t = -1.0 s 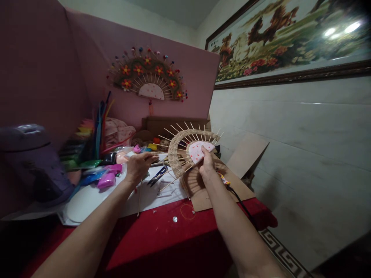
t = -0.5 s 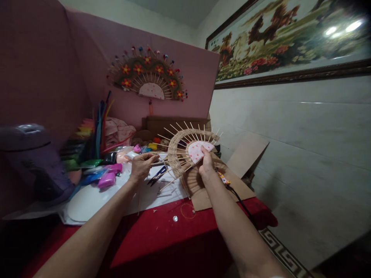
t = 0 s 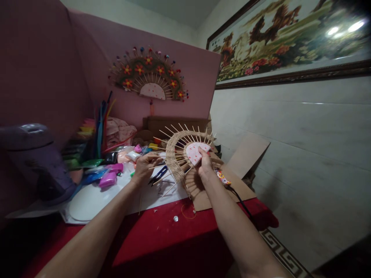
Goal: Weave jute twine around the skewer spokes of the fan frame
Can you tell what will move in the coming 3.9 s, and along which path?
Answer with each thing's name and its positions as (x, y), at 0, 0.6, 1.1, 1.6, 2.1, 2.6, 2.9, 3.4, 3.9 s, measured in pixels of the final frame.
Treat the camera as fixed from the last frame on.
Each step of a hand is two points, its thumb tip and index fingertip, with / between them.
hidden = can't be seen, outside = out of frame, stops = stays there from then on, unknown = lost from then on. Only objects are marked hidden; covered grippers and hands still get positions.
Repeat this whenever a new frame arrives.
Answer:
woven skewer fan frame with pink dotted center: (190, 151) (185, 148) (173, 145) (177, 142) (183, 141) (194, 141) stops
jute twine strand: (158, 162) (156, 163) (153, 165) (159, 167) (164, 168) (154, 152) (156, 152) (156, 152) (155, 155)
right hand: (198, 148)/(197, 147) (193, 149)/(192, 147) (181, 152)/(176, 151) (186, 149)/(177, 149) (192, 149)/(185, 147) (202, 148)/(194, 147) stops

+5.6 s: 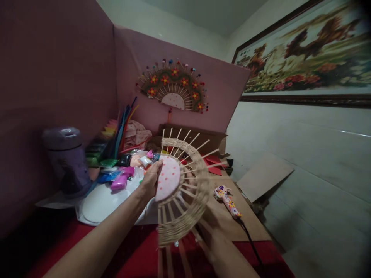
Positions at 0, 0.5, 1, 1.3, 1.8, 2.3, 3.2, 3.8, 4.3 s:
woven skewer fan frame with pink dotted center: (181, 184) (174, 186) (165, 189) stops
jute twine strand: hidden hidden hidden (194, 165) (199, 166) (207, 166) (207, 166) (200, 170) (199, 171)

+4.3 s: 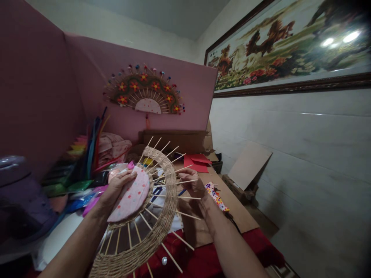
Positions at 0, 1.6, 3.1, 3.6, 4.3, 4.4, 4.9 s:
woven skewer fan frame with pink dotted center: (146, 205) (143, 200) (143, 199) (142, 198) (141, 195) (141, 194) (139, 190)
jute twine strand: (181, 176) (187, 167) (176, 176) (177, 179) (176, 177) (177, 176) (180, 174)
left hand: (139, 174)/(136, 175) (131, 172)/(129, 168) (129, 172)/(128, 171) (129, 173)/(130, 172) (127, 172)/(128, 170) (125, 171)/(127, 170) (120, 169)/(119, 167)
right hand: (180, 175)/(177, 173) (192, 165)/(193, 165) (180, 180)/(177, 176) (178, 178)/(175, 174) (178, 177)/(176, 176) (180, 175)/(178, 176) (184, 171)/(184, 173)

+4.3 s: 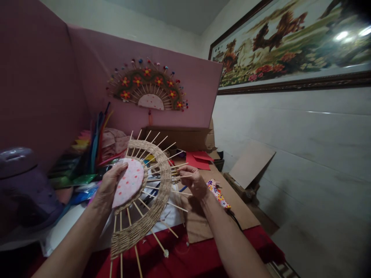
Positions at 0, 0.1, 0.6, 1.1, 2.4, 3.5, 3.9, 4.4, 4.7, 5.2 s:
woven skewer fan frame with pink dotted center: (144, 189) (144, 189) (142, 184) (140, 182) (145, 183) (147, 180) (136, 172) (136, 173) (136, 172) (133, 168)
jute twine strand: (179, 172) (180, 172) (182, 169) (187, 168) (174, 176) (173, 174) (171, 176) (168, 182) (167, 180) (177, 172)
left hand: (130, 166)/(131, 165) (128, 166)/(130, 165) (123, 164)/(123, 161) (122, 163)/(120, 160) (129, 168)/(135, 165) (135, 169)/(140, 164) (123, 163)/(132, 159) (122, 162)/(133, 157) (121, 163)/(131, 157) (116, 162)/(125, 156)
right hand: (181, 173)/(178, 172) (183, 171)/(180, 171) (187, 167)/(186, 169) (195, 161)/(191, 171) (173, 176)/(171, 176) (174, 176)/(172, 177) (173, 175)/(171, 181) (164, 182)/(165, 188) (169, 182)/(170, 184) (179, 173)/(180, 174)

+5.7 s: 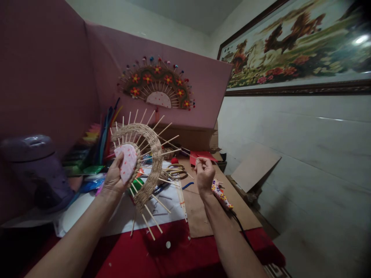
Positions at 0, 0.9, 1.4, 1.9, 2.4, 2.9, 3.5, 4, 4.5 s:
short jute twine piece: hidden hidden hidden hidden (171, 168) (173, 150) (186, 147) hidden hidden
right hand: (198, 159)/(197, 160) (200, 157)/(195, 163) (171, 179)/(169, 178) unknown

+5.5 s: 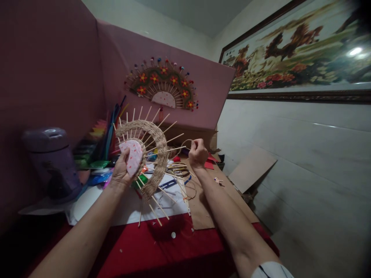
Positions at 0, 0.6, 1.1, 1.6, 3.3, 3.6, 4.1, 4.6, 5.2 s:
woven skewer fan frame with pink dotted center: (144, 154) (145, 154) (145, 155) (146, 155) (150, 158) (150, 159) (149, 160) (156, 163) (157, 166)
long jute twine piece: (185, 144) (182, 160) (180, 173) (181, 159) (193, 174) (192, 174) (180, 175) (180, 185) (180, 188)
left hand: (130, 150)/(136, 144) (130, 150)/(136, 145) (130, 149)/(137, 144) (131, 150)/(137, 145) (137, 152)/(142, 149) (136, 152)/(142, 148) (136, 152)/(143, 148) (143, 155)/(147, 151) (145, 156)/(148, 153)

